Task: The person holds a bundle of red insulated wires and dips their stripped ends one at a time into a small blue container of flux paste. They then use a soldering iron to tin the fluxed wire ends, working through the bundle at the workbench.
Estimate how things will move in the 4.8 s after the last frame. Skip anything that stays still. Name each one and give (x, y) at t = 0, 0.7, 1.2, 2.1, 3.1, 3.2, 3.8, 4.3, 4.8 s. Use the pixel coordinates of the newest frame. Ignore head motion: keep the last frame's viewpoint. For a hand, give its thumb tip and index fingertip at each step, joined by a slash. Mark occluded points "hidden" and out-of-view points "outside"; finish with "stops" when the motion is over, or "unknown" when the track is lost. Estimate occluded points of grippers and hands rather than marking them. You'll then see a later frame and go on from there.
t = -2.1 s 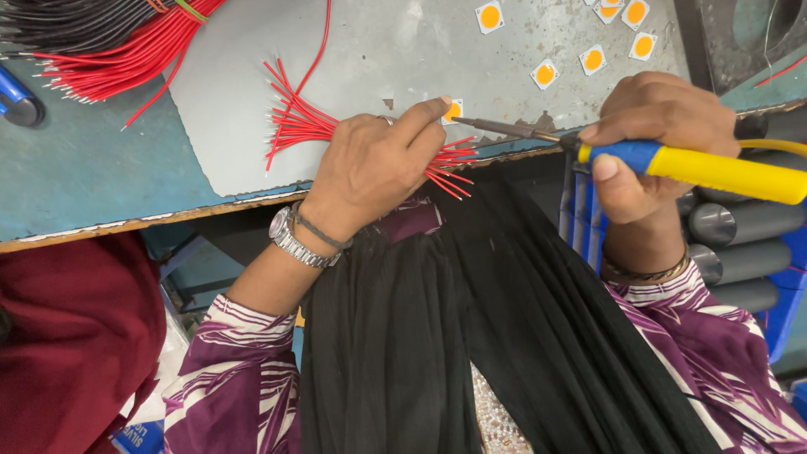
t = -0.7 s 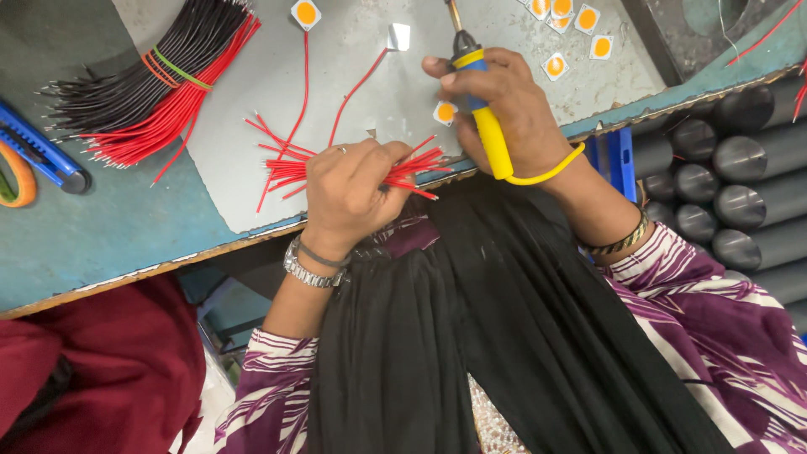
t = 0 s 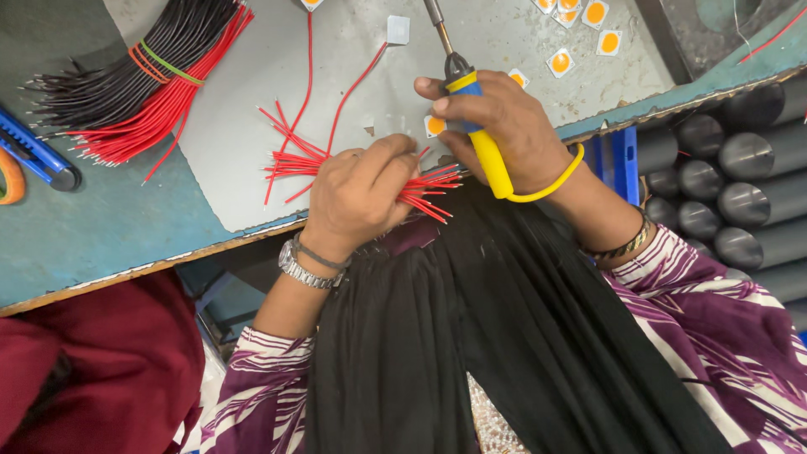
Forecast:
yellow and blue soldering iron: (469, 101) (483, 95) (494, 93) (675, 116) (627, 129) (629, 129) (633, 124) (639, 125) (693, 81)
small bundle of red wires: (359, 174) (355, 143) (352, 131) (367, 154) (373, 154) stops
square white and orange LED chip: (435, 125) (436, 105) (436, 96) (445, 115) (449, 114) stops
left hand: (410, 167)/(409, 161) (416, 141)/(412, 117) (410, 129)/(416, 104) (421, 151)/(423, 120) (420, 145)/(420, 135) (421, 145)/(422, 135) (424, 145)/(425, 135) (425, 146)/(427, 133) (425, 155)/(427, 127)
right hand: (444, 130)/(442, 104) (452, 107)/(454, 75) (466, 85)/(463, 57) (661, 114)/(659, 83) (578, 132)/(585, 115) (582, 131)/(588, 113) (583, 126)/(588, 107) (588, 129)/(592, 110) (672, 85)/(682, 40)

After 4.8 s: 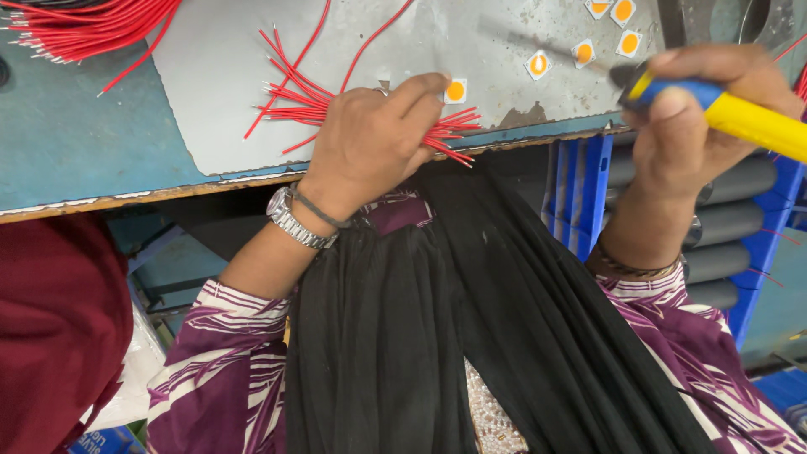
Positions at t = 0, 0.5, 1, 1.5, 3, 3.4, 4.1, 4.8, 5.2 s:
yellow and blue soldering iron: (691, 97) (594, 70) (556, 79) (545, 75) (555, 68) (533, 68) (504, 86) (582, 109) (671, 133)
small bundle of red wires: (368, 117) (326, 82) (363, 90) (356, 97) (346, 95) (345, 102) (362, 142) (364, 136) (365, 132)
square white and orange LED chip: (455, 90) hidden hidden hidden hidden outside outside outside hidden
square white and orange LED chip: (538, 64) (536, 60) (501, 69) (473, 80) (464, 77) (460, 86) (451, 103) (453, 109) (459, 107)
left hand: (420, 131)/(429, 101) (389, 59)/(384, 33) (406, 97)/(428, 61) (415, 113)/(420, 91) (405, 107)/(406, 94) (404, 120)/(403, 105) (419, 148)/(415, 140) (428, 136)/(419, 129) (425, 135)/(424, 125)
right hand: (674, 97)/(686, 57) (562, 67)/(585, 38) (508, 71)/(541, 33) (500, 80)/(537, 40) (499, 70)/(538, 38) (485, 88)/(520, 41) (461, 113)/(480, 76) (552, 121)/(578, 69) (672, 134)/(670, 100)

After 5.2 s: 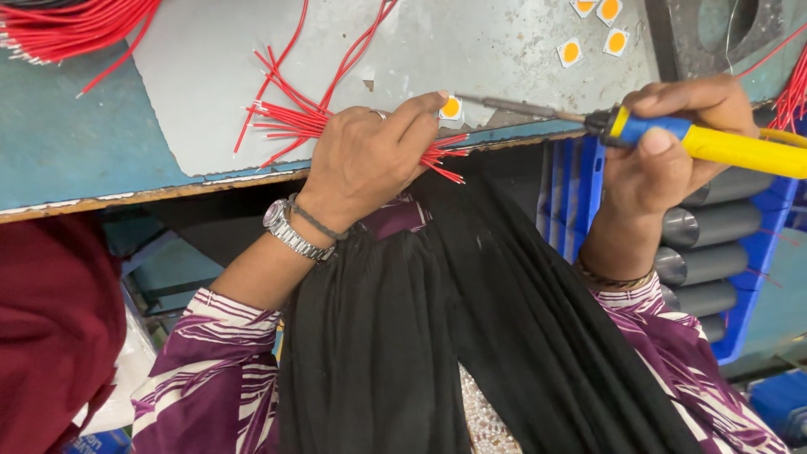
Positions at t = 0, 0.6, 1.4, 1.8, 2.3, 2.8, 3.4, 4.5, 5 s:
yellow and blue soldering iron: (662, 132) (630, 142) (608, 162) (607, 164) (688, 130) (598, 70) (608, 59) (514, 79) (482, 108)
small bundle of red wires: (356, 134) (360, 132) (359, 130) (359, 131) (358, 130) (292, 78) (315, 77) (347, 118) (337, 133)
square white and orange LED chip: (570, 52) (570, 52) (570, 52) (570, 52) (570, 52) (566, 51) (566, 56) (459, 95) (441, 113)
left hand: (417, 137)/(415, 127) (419, 131)/(421, 121) (423, 134)/(421, 120) (420, 139)/(420, 122) (426, 138)/(417, 121) (349, 49)/(343, 20) (376, 67)/(380, 34) (419, 135)/(413, 119) (404, 151)/(401, 137)
right hand: (662, 134)/(661, 100) (604, 141)/(607, 119) (572, 162)/(580, 136) (570, 162)/(578, 138) (642, 131)/(660, 89) (569, 64)/(585, 34) (563, 52)/(608, 18) (478, 93)/(497, 55) (447, 122)/(463, 87)

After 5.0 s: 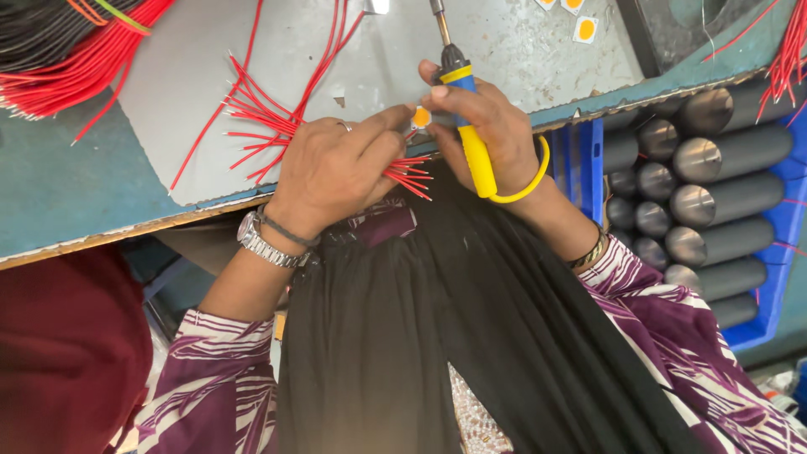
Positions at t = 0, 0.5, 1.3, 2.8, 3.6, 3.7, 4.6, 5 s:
yellow and blue soldering iron: (464, 107) (474, 117) (736, 112) (660, 137) (591, 152) (588, 154) (593, 146) (599, 150)
small bundle of red wires: (325, 146) (322, 149) (326, 142) (334, 140) (338, 135) stops
left hand: (393, 156)/(388, 143) (395, 151)/(386, 138) (399, 161)/(397, 130) (408, 157)/(402, 128) (411, 155)/(405, 129) stops
right hand: (433, 124)/(440, 89) (450, 124)/(456, 91) (731, 87)/(742, 84) (637, 129)/(639, 111) (545, 146)/(556, 127) (543, 151)/(555, 131) (545, 142)/(557, 123) (548, 152)/(562, 129)

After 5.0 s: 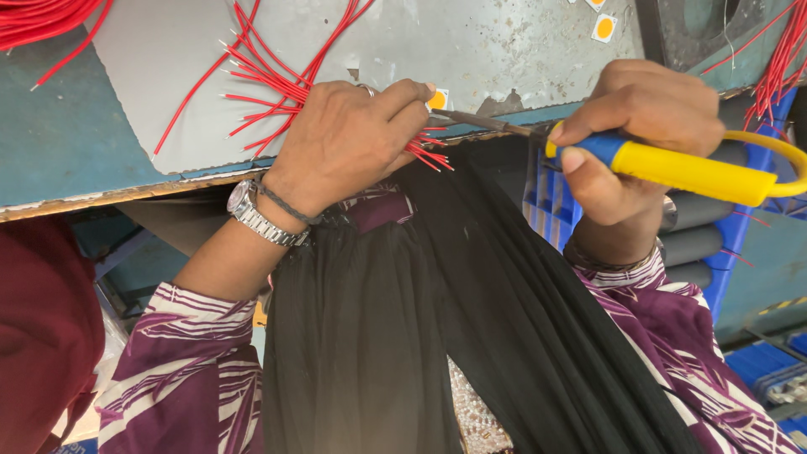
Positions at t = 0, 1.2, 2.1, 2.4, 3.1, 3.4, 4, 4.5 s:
yellow and blue soldering iron: (605, 151) hidden (485, 42) (487, 53) (516, 83) (632, 101) (611, 134) (600, 140)
small bundle of red wires: (335, 112) (307, 91) (320, 113) (316, 119) (321, 116) (319, 118) (323, 111) (325, 110)
square white and orange LED chip: (436, 98) outside stops
square white and orange LED chip: hidden hidden (435, 61) (435, 61) (422, 89) (423, 89) stops
left hand: (414, 142)/(408, 115) (370, 75)/(365, 54) (385, 128)/(389, 105) (394, 135)/(391, 117) (400, 133)/(392, 104) (395, 132)/(389, 105) (403, 138)/(406, 89) (404, 137)/(403, 95)

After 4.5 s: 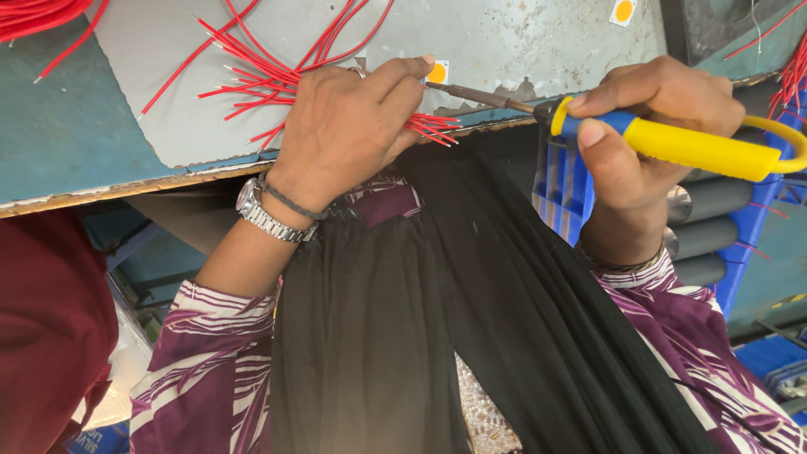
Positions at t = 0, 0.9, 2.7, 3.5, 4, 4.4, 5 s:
yellow and blue soldering iron: (615, 129) (621, 118) hidden (525, 20) (496, 31) (499, 37) (606, 59)
small bundle of red wires: (330, 100) (336, 99) (332, 77) (328, 99) stops
square white and orange LED chip: (436, 73) (438, 73) (425, 2) stops
square white and orange LED chip: hidden hidden hidden (455, 37) (452, 46) (446, 63) (446, 65)
square white and orange LED chip: hidden hidden hidden (480, 34) (483, 55) (485, 73) (486, 76)
left hand: (411, 127)/(411, 84) (418, 128)/(409, 94) (403, 83)/(411, 60) (404, 120)/(401, 97) (409, 118)/(400, 101) stops
right hand: (585, 123)/(590, 106) (596, 116)/(599, 92) unknown

